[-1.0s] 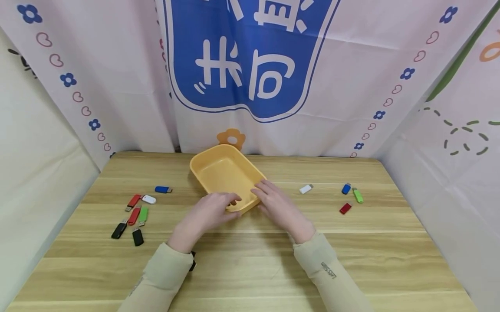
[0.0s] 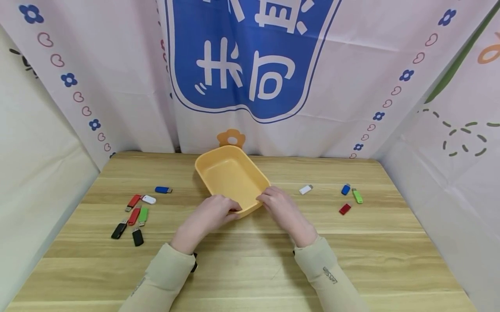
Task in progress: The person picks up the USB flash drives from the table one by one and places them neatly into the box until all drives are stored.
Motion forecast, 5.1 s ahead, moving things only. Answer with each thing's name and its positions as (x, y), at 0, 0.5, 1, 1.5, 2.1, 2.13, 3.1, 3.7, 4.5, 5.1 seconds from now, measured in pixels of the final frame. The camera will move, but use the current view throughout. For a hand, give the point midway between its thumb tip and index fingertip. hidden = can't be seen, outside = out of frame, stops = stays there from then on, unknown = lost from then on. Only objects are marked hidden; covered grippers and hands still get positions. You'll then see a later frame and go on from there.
yellow plastic box: (233, 180) (241, 181) (249, 183) (253, 185) stops
left hand: (233, 216) (233, 216) (233, 217) (232, 217) (232, 216) (233, 216) (236, 203) (210, 193) (170, 188) (160, 189)
right hand: (252, 200) (256, 204) (258, 210) (259, 215) stops

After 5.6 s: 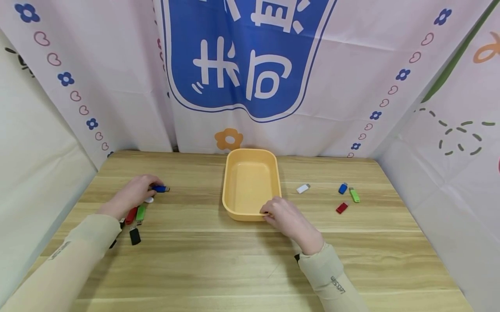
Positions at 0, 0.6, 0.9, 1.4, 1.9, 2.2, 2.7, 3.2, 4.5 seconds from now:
blue USB flash drive: (160, 189) (161, 187) (175, 181) (204, 181) (226, 189) (230, 192) (234, 196) (238, 201) (241, 207)
left hand: (154, 189) (156, 187) (168, 182) (196, 182) (218, 190) (222, 193) (226, 198) (230, 201) (230, 207)

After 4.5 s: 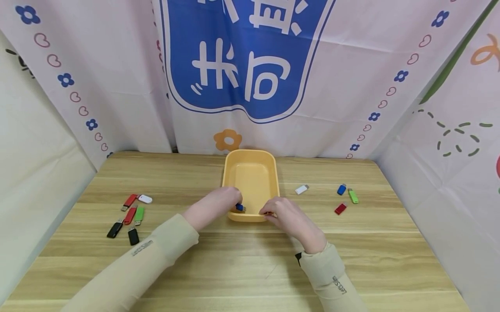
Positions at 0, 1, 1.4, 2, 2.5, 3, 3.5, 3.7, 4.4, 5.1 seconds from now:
left hand: (229, 208) (230, 200) (231, 201) (230, 201) (230, 200) (239, 198) (214, 198) (208, 197) (159, 190) (144, 196)

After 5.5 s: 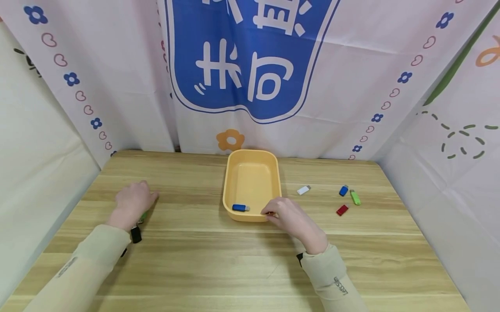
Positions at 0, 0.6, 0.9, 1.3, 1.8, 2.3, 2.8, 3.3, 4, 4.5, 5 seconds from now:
white USB flash drive: hidden (150, 193) (152, 192) (155, 193) (161, 190) (176, 184) (189, 182) (202, 183) (219, 181) (229, 184) (237, 186)
left hand: (145, 193) (144, 194) (145, 196) (149, 196) (156, 190) (167, 185) (180, 183) (192, 184) (211, 182) (220, 184) (229, 186)

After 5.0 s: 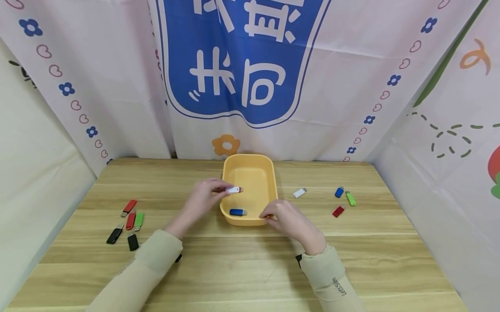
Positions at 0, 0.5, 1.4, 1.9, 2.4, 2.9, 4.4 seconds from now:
white USB flash drive: (233, 190) (237, 191) (238, 197) (238, 199) stops

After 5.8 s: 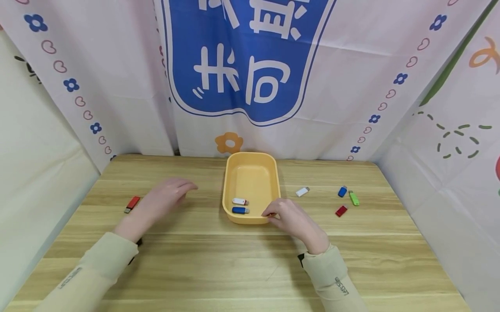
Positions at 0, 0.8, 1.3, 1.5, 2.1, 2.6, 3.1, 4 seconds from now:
red USB flash drive: (133, 203) (133, 203) (133, 203) (133, 203) (131, 204) (130, 204) (144, 203) (163, 191)
left hand: (184, 191) (138, 193) (131, 199) (129, 201) (127, 202) (124, 203) (134, 203) (153, 192)

